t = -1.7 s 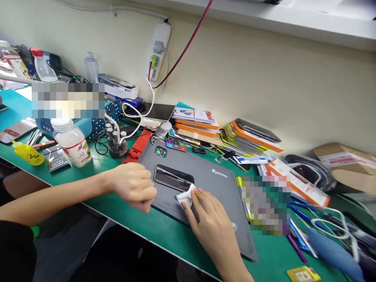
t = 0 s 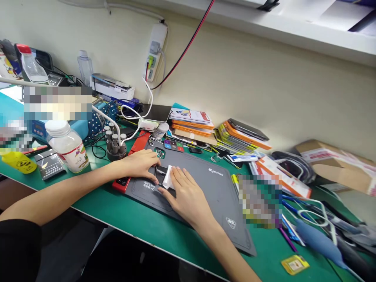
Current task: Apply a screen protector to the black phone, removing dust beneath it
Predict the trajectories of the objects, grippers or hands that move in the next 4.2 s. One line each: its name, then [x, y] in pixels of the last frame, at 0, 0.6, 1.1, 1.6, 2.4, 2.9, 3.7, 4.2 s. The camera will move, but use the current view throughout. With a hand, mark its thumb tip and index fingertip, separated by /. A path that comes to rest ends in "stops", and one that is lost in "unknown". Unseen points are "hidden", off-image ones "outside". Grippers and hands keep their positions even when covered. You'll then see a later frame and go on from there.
white cleaning cloth: [168, 177] [186, 183] [159, 172] [160, 173] [167, 178] [164, 174] [161, 171] [161, 171]
left hand: [160, 183]/[159, 167] [161, 182]/[159, 167] [158, 180]/[161, 160] [158, 180]/[165, 156] stops
right hand: [160, 189]/[170, 170] [181, 191]/[187, 177] [153, 188]/[159, 168] [153, 186]/[159, 166] [161, 184]/[166, 170] [165, 179]/[164, 170] [160, 178]/[162, 166] [161, 177]/[157, 168]

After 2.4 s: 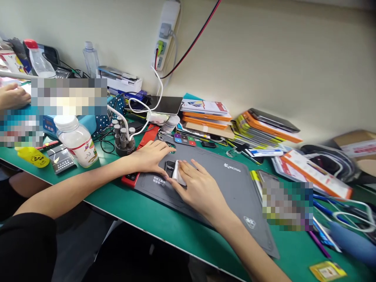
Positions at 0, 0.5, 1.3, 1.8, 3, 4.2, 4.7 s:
white cleaning cloth: [177, 172] [174, 168] [171, 165] [170, 166] [218, 175] [226, 175] [231, 164]
left hand: [169, 175]/[175, 152] [170, 175]/[176, 152] [171, 173]/[175, 152] [168, 174]/[174, 151] [179, 176]/[183, 163] [182, 177]/[182, 168] [176, 175]/[183, 166]
right hand: [170, 179]/[176, 164] [175, 173]/[174, 164] [170, 173]/[172, 161] [171, 171]/[167, 162] [230, 178]/[224, 176] [241, 170]/[235, 169] [223, 180]/[207, 173]

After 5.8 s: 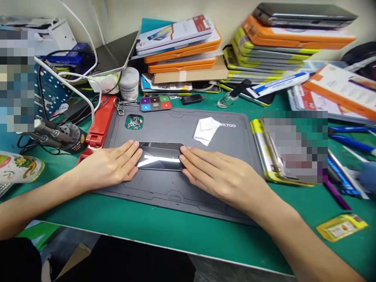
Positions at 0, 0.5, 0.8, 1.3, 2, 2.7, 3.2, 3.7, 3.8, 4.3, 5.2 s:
left hand: [135, 166]/[142, 153] [134, 165]/[145, 150] [137, 165]/[144, 152] [132, 167]/[150, 155] [134, 167]/[141, 155] [138, 171]/[137, 140] [138, 168]/[138, 138] [136, 168]/[140, 138] [135, 167]/[140, 137] [135, 163]/[138, 137] [135, 166]/[135, 136]
right hand: [188, 168]/[179, 160] [193, 168]/[184, 157] [194, 167]/[184, 156] [188, 170]/[182, 158] [183, 164]/[179, 143] [181, 169]/[178, 141] [188, 171]/[182, 144] [186, 169]/[181, 142] [184, 168]/[180, 141] [182, 168]/[180, 139] [184, 171]/[180, 149]

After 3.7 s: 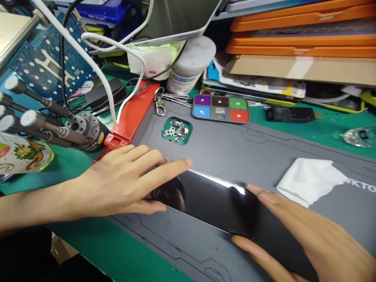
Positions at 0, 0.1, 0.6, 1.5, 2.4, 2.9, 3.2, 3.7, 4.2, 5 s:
white cleaning cloth: [309, 180] [309, 180] [309, 180] [309, 180] [309, 180] [309, 180] [298, 171] [260, 237] [225, 213] [233, 215]
left hand: [163, 199]/[185, 161] [162, 197]/[184, 160] [163, 193]/[182, 158] [164, 200]/[177, 155] [161, 194]/[179, 157] [164, 206]/[187, 154] [157, 249]/[182, 247] [137, 199]/[143, 177] [149, 142]/[146, 141] [148, 153]/[144, 151]
right hand: [240, 224]/[261, 192] [240, 224]/[262, 191] [238, 226]/[269, 191] [237, 227]/[248, 198] [236, 226]/[262, 188] [247, 244]/[276, 192] [316, 202]/[297, 172] outside/[271, 246] [207, 251]/[206, 215] [196, 239]/[221, 205]

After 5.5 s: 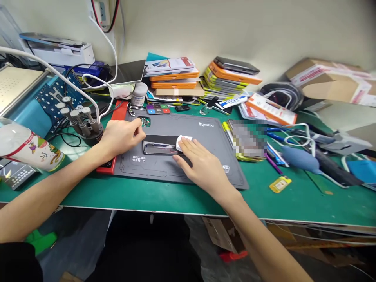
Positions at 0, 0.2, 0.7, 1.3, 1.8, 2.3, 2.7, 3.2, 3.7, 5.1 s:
white cleaning cloth: [183, 143] [182, 144] [180, 139] [176, 144] [178, 150] [183, 150] [162, 148] [177, 149] [171, 148] [168, 145]
right hand: [175, 159]/[176, 141] [173, 161]/[176, 140] [171, 157]/[174, 139] [161, 161]/[168, 141] [157, 168]/[169, 144] [170, 162]/[174, 147] [146, 163]/[156, 147] [157, 162]/[169, 147] [156, 162]/[165, 147] [157, 156]/[160, 145]

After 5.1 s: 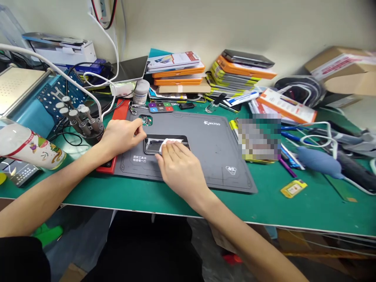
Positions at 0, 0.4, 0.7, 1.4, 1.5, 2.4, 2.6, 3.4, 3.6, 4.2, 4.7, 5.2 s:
white cleaning cloth: [169, 145] [184, 146] [166, 142] [163, 140] [162, 139] [165, 138] [156, 138] [154, 139] [155, 137] [148, 136] [153, 135] [158, 136]
right hand: [157, 156]/[162, 144] [182, 152]/[177, 144] [157, 151]/[157, 143] [154, 147]/[157, 140] [158, 146]/[158, 141] [160, 148]/[158, 140] [152, 152]/[152, 141] [148, 152]/[150, 144] [148, 148]/[149, 143] [142, 148]/[146, 142] [147, 145]/[147, 139] [158, 144]/[153, 139]

